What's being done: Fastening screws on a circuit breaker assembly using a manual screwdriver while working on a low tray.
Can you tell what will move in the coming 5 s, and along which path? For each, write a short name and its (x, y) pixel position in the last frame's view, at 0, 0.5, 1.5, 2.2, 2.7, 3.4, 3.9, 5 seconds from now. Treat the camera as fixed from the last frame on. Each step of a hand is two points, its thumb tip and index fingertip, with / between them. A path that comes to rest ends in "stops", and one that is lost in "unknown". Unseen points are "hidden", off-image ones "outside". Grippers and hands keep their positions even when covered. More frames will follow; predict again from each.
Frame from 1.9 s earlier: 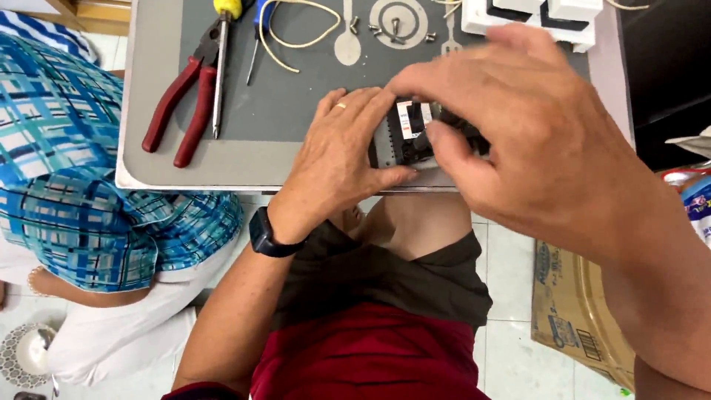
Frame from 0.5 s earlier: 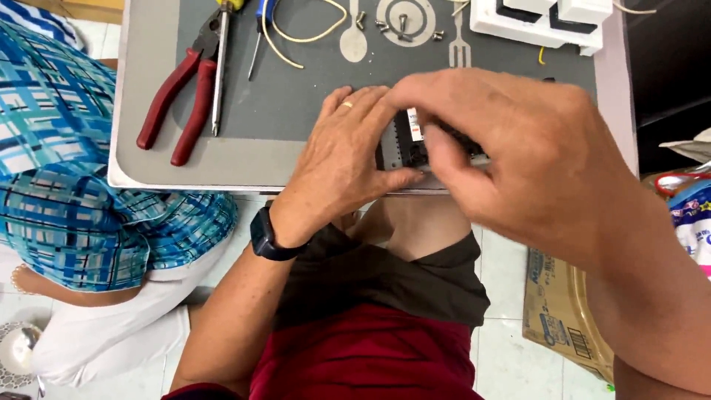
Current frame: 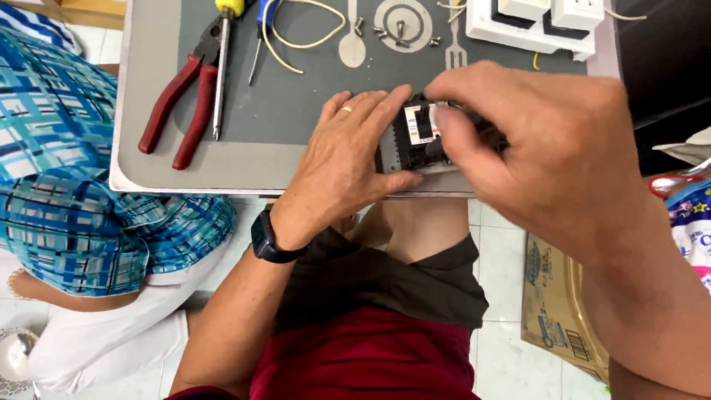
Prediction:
right hand: (454, 101)/(433, 96) (460, 117)/(428, 100) (462, 109)/(414, 99) (456, 120)/(405, 103) (447, 102)/(426, 97) (436, 111)/(423, 98) (447, 98)/(453, 95) (449, 104)/(438, 98)

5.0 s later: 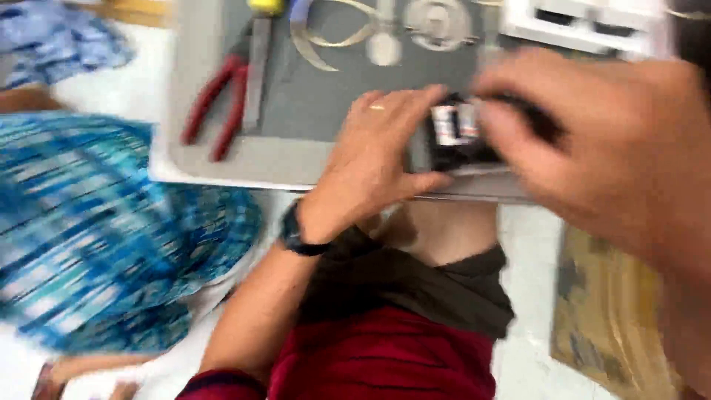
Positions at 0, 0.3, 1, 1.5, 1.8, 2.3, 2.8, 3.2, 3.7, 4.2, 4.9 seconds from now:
left hand: (446, 186)/(441, 91) (451, 184)/(439, 88) (424, 183)/(408, 91) (432, 184)/(421, 95) (426, 184)/(420, 93) (429, 187)/(420, 99) stops

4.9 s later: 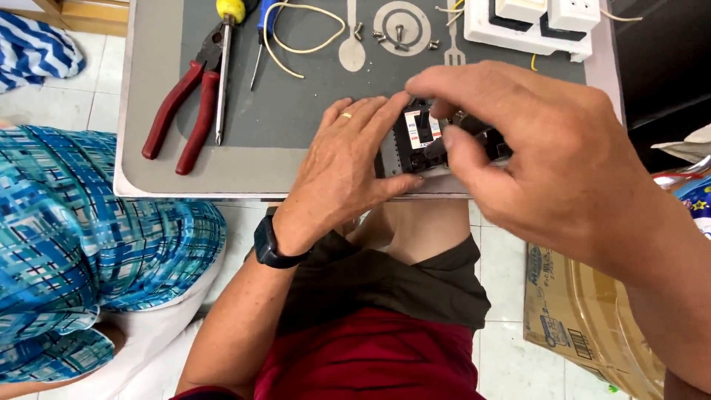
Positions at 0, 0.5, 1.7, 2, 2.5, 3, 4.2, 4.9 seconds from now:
dark screwdriver with blue cap: (451, 136) (455, 131) (465, 129) (466, 124) (473, 92) (562, 75) (387, 252) (593, 173)
small silver screw: hidden hidden (418, 160) (418, 154) (407, 124) outside stops
left hand: (419, 182)/(404, 95) (416, 183)/(403, 95) (417, 182)/(403, 95) (421, 178)/(402, 89) (406, 131)/(407, 126) (324, 121)/(330, 111) outside (412, 194)/(395, 89)
right hand: (468, 126)/(416, 94) (467, 118)/(423, 83) (487, 108)/(444, 75) (496, 107)/(448, 64) (496, 77)/(448, 18) (546, 65)/(567, 2) (401, 245)/(391, 215) (645, 153)/(665, 115)

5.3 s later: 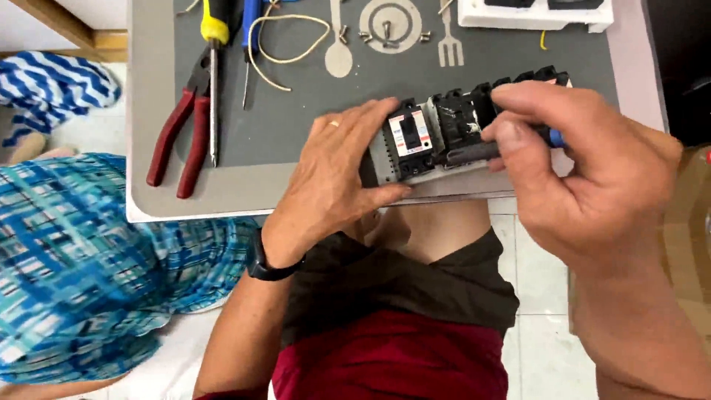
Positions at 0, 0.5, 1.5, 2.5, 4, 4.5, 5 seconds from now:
dark screwdriver with blue cap: (494, 148) (463, 136) (464, 140) (434, 149) (458, 143) (454, 147) (451, 157)
right hand: (515, 110)/(507, 94) (453, 103)/(421, 92) (477, 87)/(448, 80) (458, 135)/(402, 93) (449, 100)/(450, 93) (466, 130)/(428, 88) (451, 135)/(435, 121)

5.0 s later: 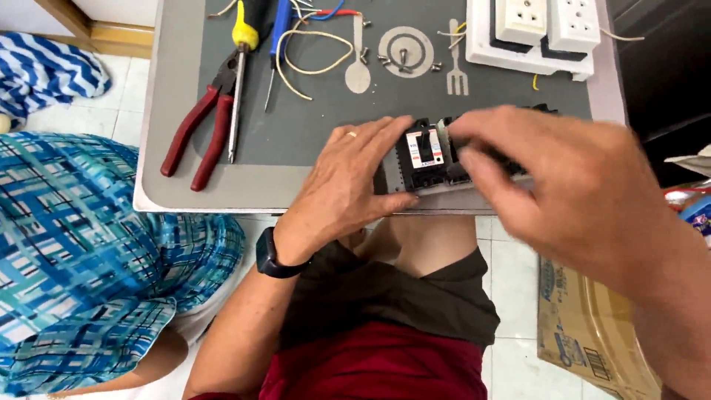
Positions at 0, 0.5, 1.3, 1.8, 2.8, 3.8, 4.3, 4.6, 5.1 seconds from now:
dark screwdriver with blue cap: (472, 166) (475, 163) (482, 160) (480, 161) (475, 161) (482, 158) stops
right hand: (473, 147)/(461, 134) (492, 153)/(455, 136) (480, 141)/(448, 126) (478, 128)/(468, 125) (484, 139)/(451, 125) (480, 125)/(469, 117) (479, 139)/(440, 117) (486, 137)/(447, 114) (446, 143)/(451, 104)

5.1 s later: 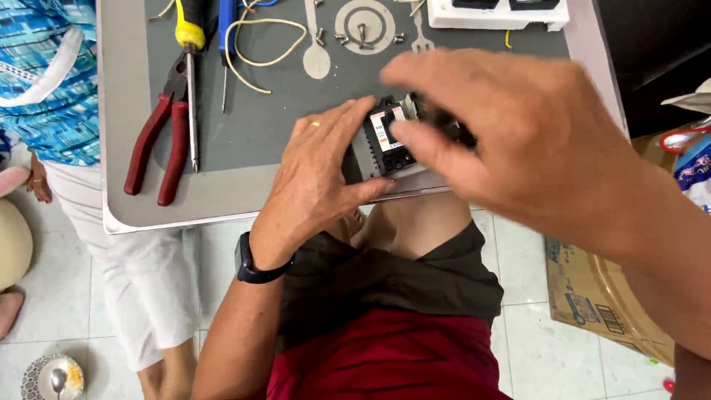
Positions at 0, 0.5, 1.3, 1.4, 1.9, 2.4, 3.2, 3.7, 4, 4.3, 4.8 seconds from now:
dark screwdriver with blue cap: (439, 139) (437, 143) (441, 143) (441, 143) (441, 145) (448, 145) (453, 141) (446, 141) stops
right hand: (401, 125)/(396, 82) (440, 118)/(391, 105) (441, 137)/(376, 112) (413, 122)/(404, 99) (424, 112)/(424, 95) (455, 131)/(385, 108) (443, 118)/(411, 99) (445, 99)/(415, 110) (425, 98)/(442, 90) (420, 126)/(407, 87) (452, 115)/(412, 89)

